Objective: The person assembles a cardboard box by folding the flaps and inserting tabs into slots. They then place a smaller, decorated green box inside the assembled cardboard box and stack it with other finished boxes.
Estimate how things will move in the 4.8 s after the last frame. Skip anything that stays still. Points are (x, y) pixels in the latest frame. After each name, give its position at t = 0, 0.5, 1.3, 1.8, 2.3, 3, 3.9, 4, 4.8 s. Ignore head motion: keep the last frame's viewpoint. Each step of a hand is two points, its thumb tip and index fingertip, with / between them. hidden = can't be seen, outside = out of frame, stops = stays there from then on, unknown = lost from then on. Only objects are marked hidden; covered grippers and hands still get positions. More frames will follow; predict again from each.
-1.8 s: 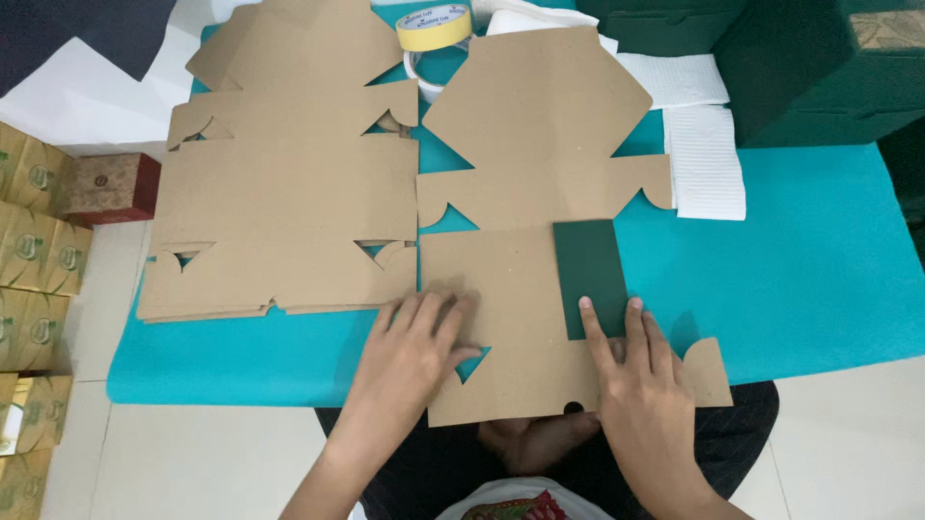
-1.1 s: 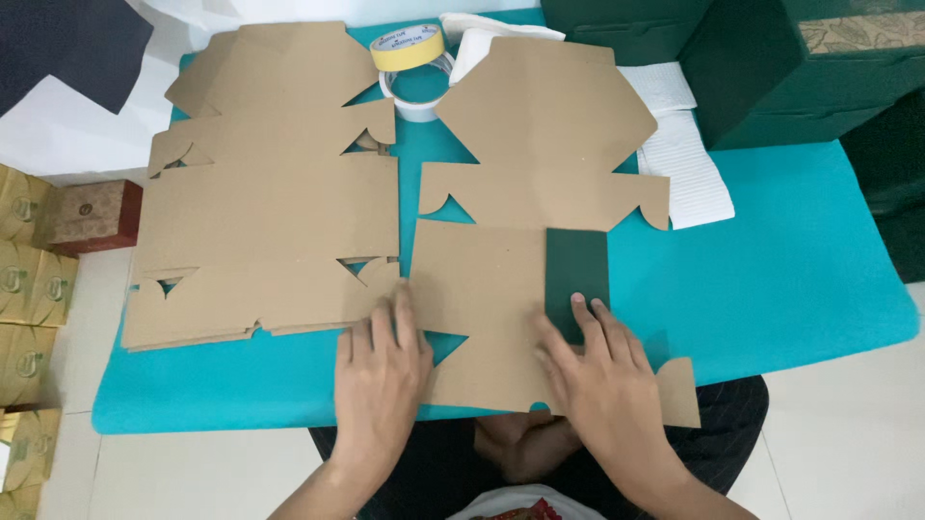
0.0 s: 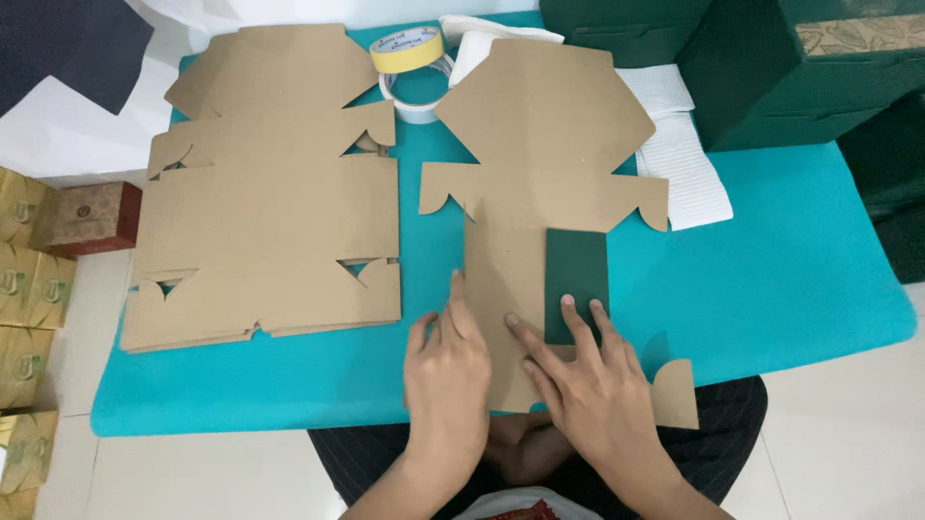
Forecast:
brown and green cardboard box blank: (542, 220) (544, 219) (541, 215) (541, 212) (541, 212) (544, 213) (538, 258) (538, 258) (536, 249)
left hand: (459, 322)/(453, 273) (529, 345)/(498, 300) (537, 345)/(499, 309) (534, 364)/(494, 320) (549, 411)/(491, 335) (463, 369)/(474, 324) (307, 316)/(333, 269) (437, 378)/(467, 356) (565, 379)/(538, 311)
right hand: (525, 362)/(511, 315) (572, 351)/(569, 301) (537, 283)/(478, 257) (525, 258)/(479, 231) (533, 253)/(478, 223) (655, 85)/(653, 57) (715, 377)/(707, 362) (711, 361)/(715, 349) (574, 409)/(566, 301)

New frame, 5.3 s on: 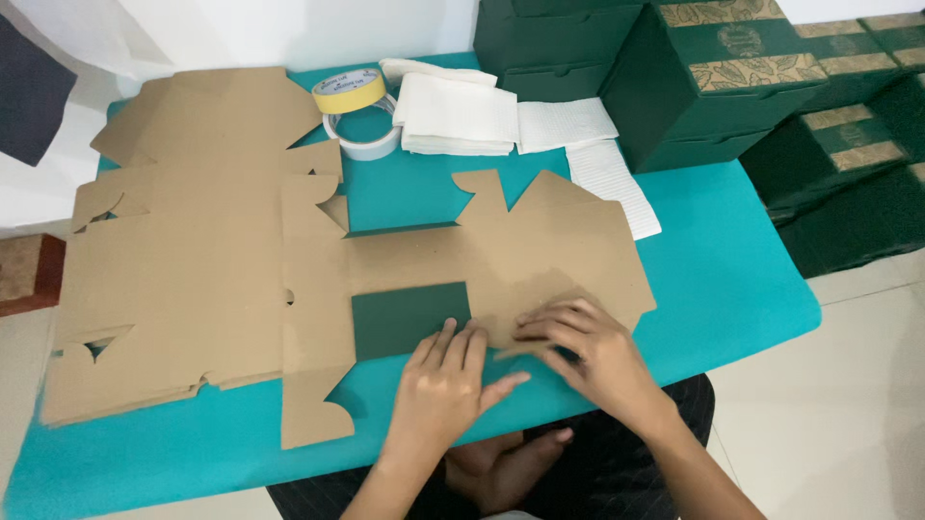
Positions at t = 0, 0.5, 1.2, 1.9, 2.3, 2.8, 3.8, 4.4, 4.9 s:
left hand: (525, 380)/(481, 338) (510, 381)/(496, 326) (510, 371)/(491, 338) stops
right hand: (528, 351)/(515, 338) (510, 319)/(542, 260) (516, 303)/(521, 269) (487, 236)/(505, 175) (488, 237)/(491, 169) (488, 238)/(494, 177) (479, 232)/(511, 180) (488, 227)/(488, 186) (514, 232)/(478, 226)

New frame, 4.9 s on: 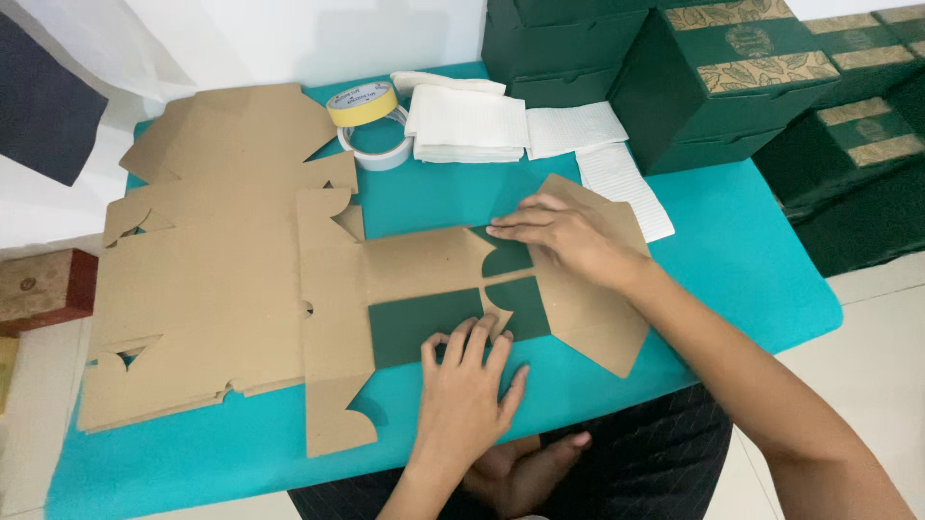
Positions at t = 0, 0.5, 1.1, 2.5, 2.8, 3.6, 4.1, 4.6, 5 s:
brown and green cardboard box blank: (491, 280) (493, 280) (492, 279) (454, 295) (453, 298) (452, 297) (453, 294) (453, 298) (448, 302)
left hand: (526, 367)/(504, 341) (526, 367)/(504, 344) (526, 367)/(504, 340) (482, 373)/(478, 335) (487, 373)/(480, 336) (541, 352)/(519, 356) (529, 367)/(546, 340) (530, 385)/(544, 344) (529, 384)/(540, 343)
right hand: (527, 235)/(491, 231) (509, 268)/(477, 222) (544, 237)/(505, 215) (569, 399)/(563, 329) (576, 373)/(572, 344) (592, 333)/(594, 297) (584, 320)/(585, 286) (556, 336)/(588, 269) (602, 324)/(631, 253)

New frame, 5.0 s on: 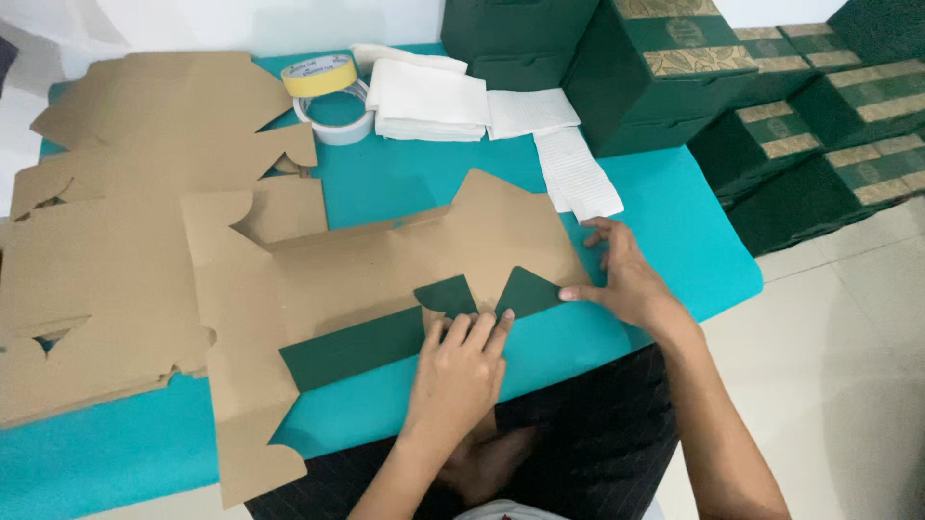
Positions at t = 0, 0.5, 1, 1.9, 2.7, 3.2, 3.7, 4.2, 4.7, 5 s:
left hand: (498, 353)/(508, 312) (504, 333)/(504, 318) (518, 314)/(509, 296) (513, 312)/(510, 292) (505, 327)/(507, 310) (515, 350)/(510, 307) (520, 351)/(508, 310) (542, 329)/(531, 287) (548, 302)/(548, 300) (550, 323)/(543, 309)
right hand: (563, 296)/(588, 229) (550, 276)/(548, 233) (512, 235)/(516, 181) (486, 248)/(467, 205) (492, 239)/(471, 211) (516, 236)/(501, 202) (538, 225)/(515, 201) (596, 227)/(583, 200) (604, 272)/(602, 239) (581, 260)/(588, 228)

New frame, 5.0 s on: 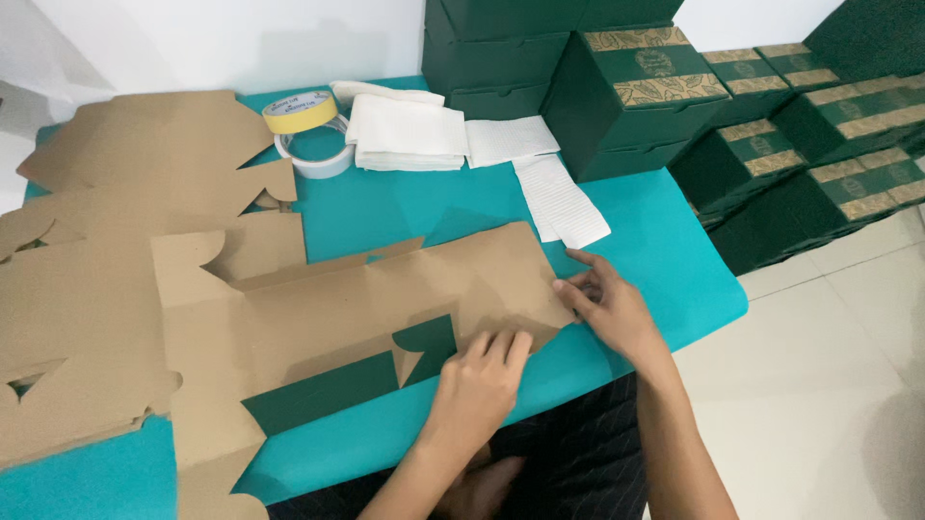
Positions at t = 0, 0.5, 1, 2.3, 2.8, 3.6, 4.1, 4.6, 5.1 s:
left hand: (528, 352)/(521, 339) (522, 370)/(526, 350) (556, 391)/(527, 346) (559, 340)/(497, 239) (561, 342)/(506, 238) (568, 377)/(549, 320) (565, 377)/(546, 324) (563, 380)/(541, 320) (521, 469)/(536, 445)
right hand: (560, 286)/(568, 254) (544, 288)/(546, 254) (533, 262)/(537, 241) (547, 247)/(531, 230) (532, 286)/(517, 262) (557, 304)/(527, 276) (562, 271)/(511, 246) (587, 351)/(542, 314) (597, 334)/(576, 296)

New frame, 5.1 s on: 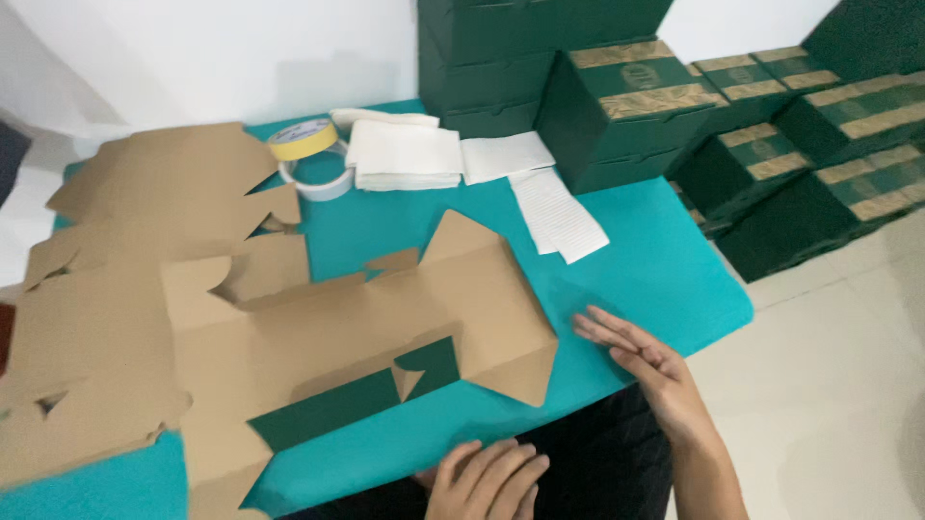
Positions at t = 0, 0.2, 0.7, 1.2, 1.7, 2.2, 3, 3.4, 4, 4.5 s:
brown and green cardboard box blank: (393, 329) (393, 329) (393, 329) (375, 344) (395, 339) (398, 334) (402, 333) (394, 336) (396, 335) (406, 335)
left hand: (532, 481)/(548, 457) (494, 515)/(514, 493) outside (215, 508)/(235, 482) (304, 430)/(283, 421) (308, 427)/(287, 420) (303, 427)/(286, 433) (274, 447)/(303, 419) (274, 440)/(308, 410) (287, 448)/(324, 412)
right hand: (611, 347)/(590, 309) (646, 343)/(645, 316) (595, 344)/(639, 317) (369, 397)/(356, 360) (369, 413)/(347, 400) (370, 392)/(360, 384) (374, 394)/(363, 386) (371, 395)/(347, 391) (373, 392)/(354, 390) (377, 385)/(351, 374)

